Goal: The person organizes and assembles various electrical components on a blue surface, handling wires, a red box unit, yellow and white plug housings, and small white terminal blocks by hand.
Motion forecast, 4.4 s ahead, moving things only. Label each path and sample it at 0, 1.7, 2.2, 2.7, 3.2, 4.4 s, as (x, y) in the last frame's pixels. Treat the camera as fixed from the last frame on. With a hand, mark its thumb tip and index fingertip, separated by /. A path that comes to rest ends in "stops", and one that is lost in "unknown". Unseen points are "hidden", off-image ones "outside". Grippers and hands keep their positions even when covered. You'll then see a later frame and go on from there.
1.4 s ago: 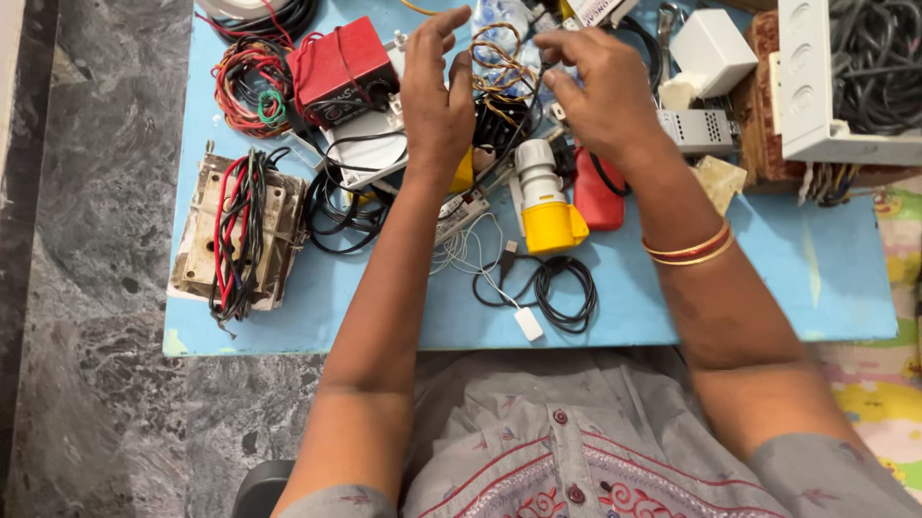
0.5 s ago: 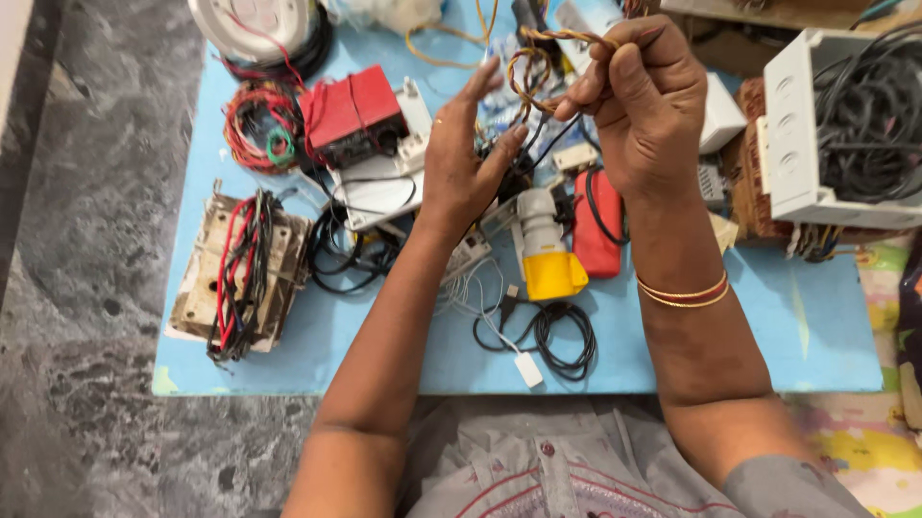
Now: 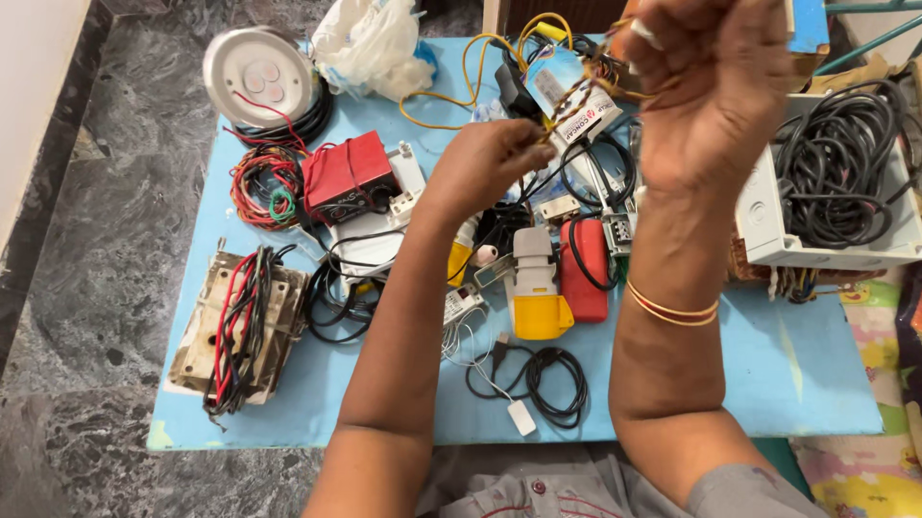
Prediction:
red box unit with black cord: (350, 178) (350, 178) (350, 178) (350, 178) (359, 169) (379, 130)
twisted orange and black wire: (591, 89) (448, 146) stops
twisted red wire: (331, 167) hidden hidden hidden hidden (322, 145)
left hand: (550, 152)/(542, 146) (419, 97)/(434, 106) (497, 164)/(481, 149) (343, 156)/(318, 152) (362, 205)/(314, 146) (355, 154)/(293, 126)
right hand: (755, 5)/(713, 4) (643, 83)/(652, 119) (541, 139)/(552, 146) (566, 140)/(571, 143) (576, 144)/(590, 140) (443, 126)/(440, 107)

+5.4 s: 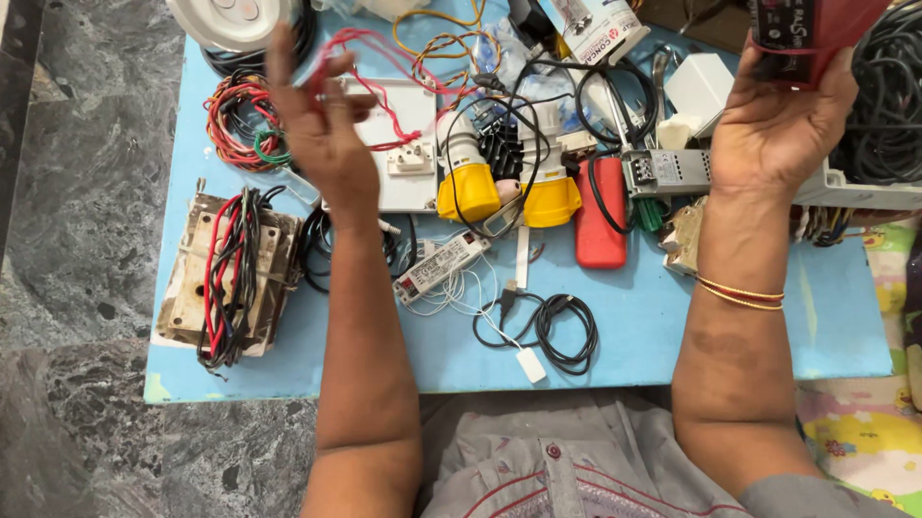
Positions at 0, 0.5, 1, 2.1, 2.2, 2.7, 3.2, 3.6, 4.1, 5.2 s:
red box unit with black cord: (810, 36) hidden hidden (539, 103) (560, 106) (576, 79) (545, 32) outside (567, 152) (444, 1)
twisted red wire: (377, 89) (387, 152) stops
left hand: (340, 92)/(316, 58) (479, 141)/(472, 123) (496, 136)/(467, 98) (533, 145)/(493, 95) (546, 140)/(512, 84) (557, 68)/(555, 56) (488, 26)/(494, 8) outside (556, 179)/(537, 105) outside

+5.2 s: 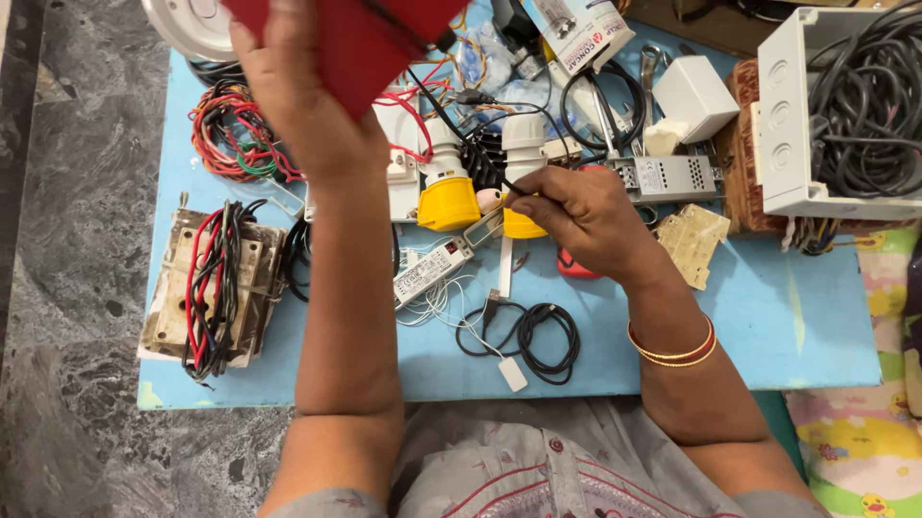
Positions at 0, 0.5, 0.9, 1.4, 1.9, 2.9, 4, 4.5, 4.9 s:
red box unit with black cord: (367, 36) (512, 198) (532, 116) (223, 46) (532, 205) (581, 68) (631, 106) (607, 104) (613, 87)
twisted red wire: (415, 122) (415, 122) (415, 122) (415, 122) (415, 122) (415, 122) (415, 122) (415, 122) (415, 146)
left hand: (262, 14)/outside (514, 205)/(508, 137) (465, 110)/(500, 44) (145, 21)/outside (542, 211)/(535, 125) (558, 68)/(519, 42) (368, 221)/(323, 195) (380, 235)/(344, 209) (357, 56)/(356, 46)
right hand: (523, 199)/(521, 188) (594, 128)/(598, 123) (528, 173)/(517, 167) (568, 150)/(579, 144) (622, 137)/(622, 127) (605, 150)/(577, 79) (680, 129)/(670, 75) (651, 124)/(652, 78) (652, 105)/(659, 60)

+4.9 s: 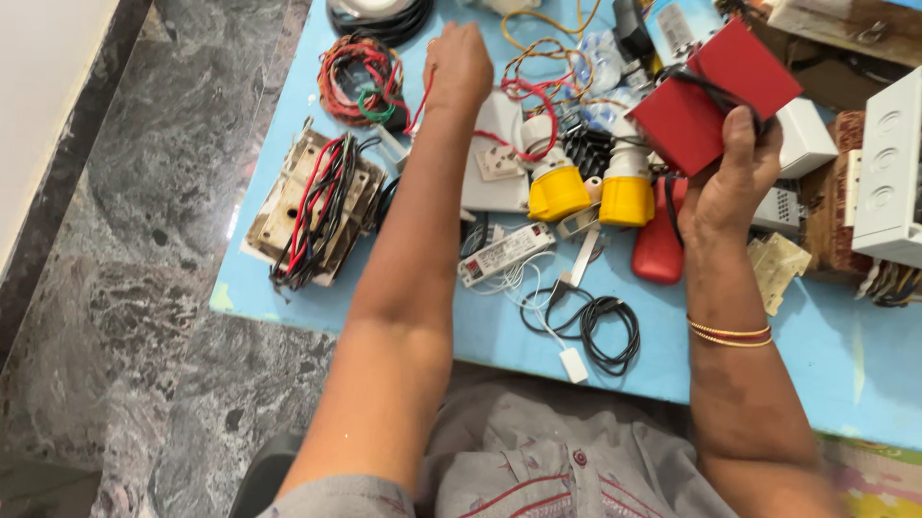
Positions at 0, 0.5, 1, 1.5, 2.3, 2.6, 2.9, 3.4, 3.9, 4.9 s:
red box unit with black cord: (713, 98) (712, 98) (699, 104) (704, 96) (775, 33) outside outside (480, 3) hidden hidden
twisted red wire: (501, 132) (497, 146) (467, 106) (489, 112) stops
white plastic bag: (504, 6) (504, 6) (504, 6) outside (584, 154) (544, 155) (526, 159) (512, 161) (540, 151) (609, 163)
left hand: (477, 44)/(478, 37) (452, 56)/(455, 57) (591, 86)/(590, 72) (489, 14)/outside (522, 180)/(550, 137) (518, 180)/(538, 140) (541, 162)/(538, 153) (541, 153)/(531, 148) (553, 142)/(544, 133) (515, 144)/(512, 91)
right hand: (748, 112)/(754, 86) (739, 114)/(748, 95) (729, 112)/(737, 93) (732, 104)/(742, 88) (812, 32)/(813, 18) outside outside outside outside/(601, 9) (658, 194)/(692, 170)

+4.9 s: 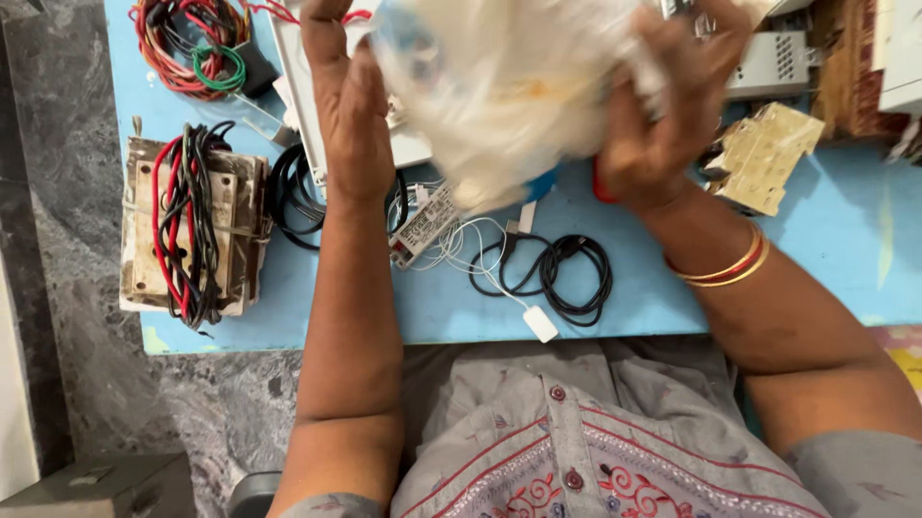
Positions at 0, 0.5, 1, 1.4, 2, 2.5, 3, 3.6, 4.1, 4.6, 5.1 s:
twisted red wire: (281, 11) (444, 57) (307, 25) (178, 82) (465, 168) (622, 32) (511, 61) (448, 82) (511, 67) (569, 46) (488, 11)
white plastic bag: (504, 86) (623, 69) (604, 42) (623, 36) outside stops
left hand: (377, 83)/outside (434, 88)/(410, 38) (306, 33)/(311, 2) (124, 94)/(143, 83) (470, 55)/(450, 28) (435, 32)/(458, 34) (532, 121)/(550, 94) (497, 69)/(511, 109) (510, 141)/(499, 172) (542, 142)/(505, 91) (511, 92)/(484, 84)
right hand: (623, 68)/(654, 36) (723, 15)/outside (561, 94)/(564, 54) (680, 42)/(667, 8) (516, 148)/(509, 132) (719, 10)/(709, 1) (543, 119)/(554, 96) (511, 145)/(494, 131) (509, 168)/(526, 137) (578, 117)/(569, 107) (623, 82)/(596, 75)

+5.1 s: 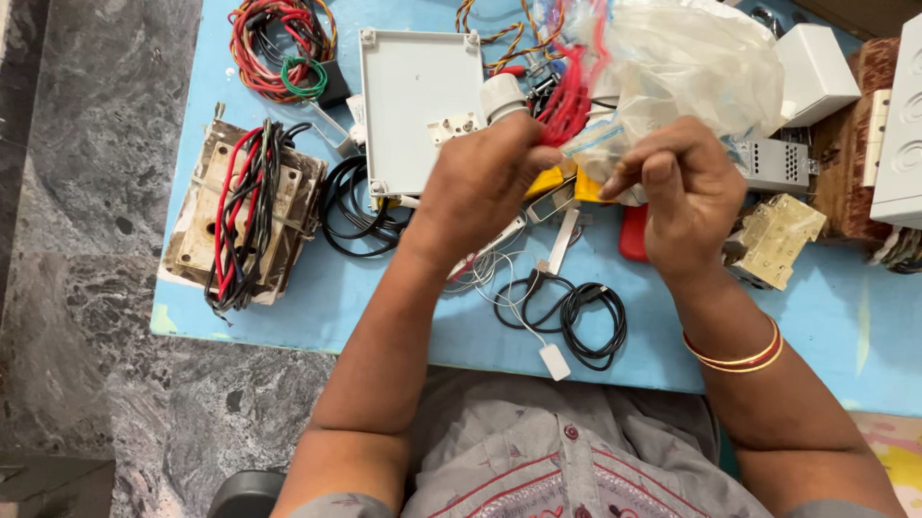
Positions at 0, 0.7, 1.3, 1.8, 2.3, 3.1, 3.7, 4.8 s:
twisted red wire: (569, 89) (569, 168) (602, 159) (484, 102) (292, 12) (261, 16) stops
small white socket block: (454, 131) (454, 131) (454, 131) (454, 131) (454, 131) (454, 131) (460, 86) (655, 66)
left hand: (565, 153)/(539, 143) (550, 149)/(554, 160) (610, 185)/(620, 107) (492, 82)/(518, 79) (345, 27)/(320, 11) (455, 41)/(423, 13) (453, 98)/(439, 33) (592, 100)/(616, 41)
right hand: (661, 160)/(633, 152) (617, 166)/(593, 134) (647, 161)/(631, 120) (570, 220)/(575, 107) (549, 182)/(550, 112) (568, 153)/(573, 111) (566, 140)/(578, 100) (632, 111)/(648, 65)

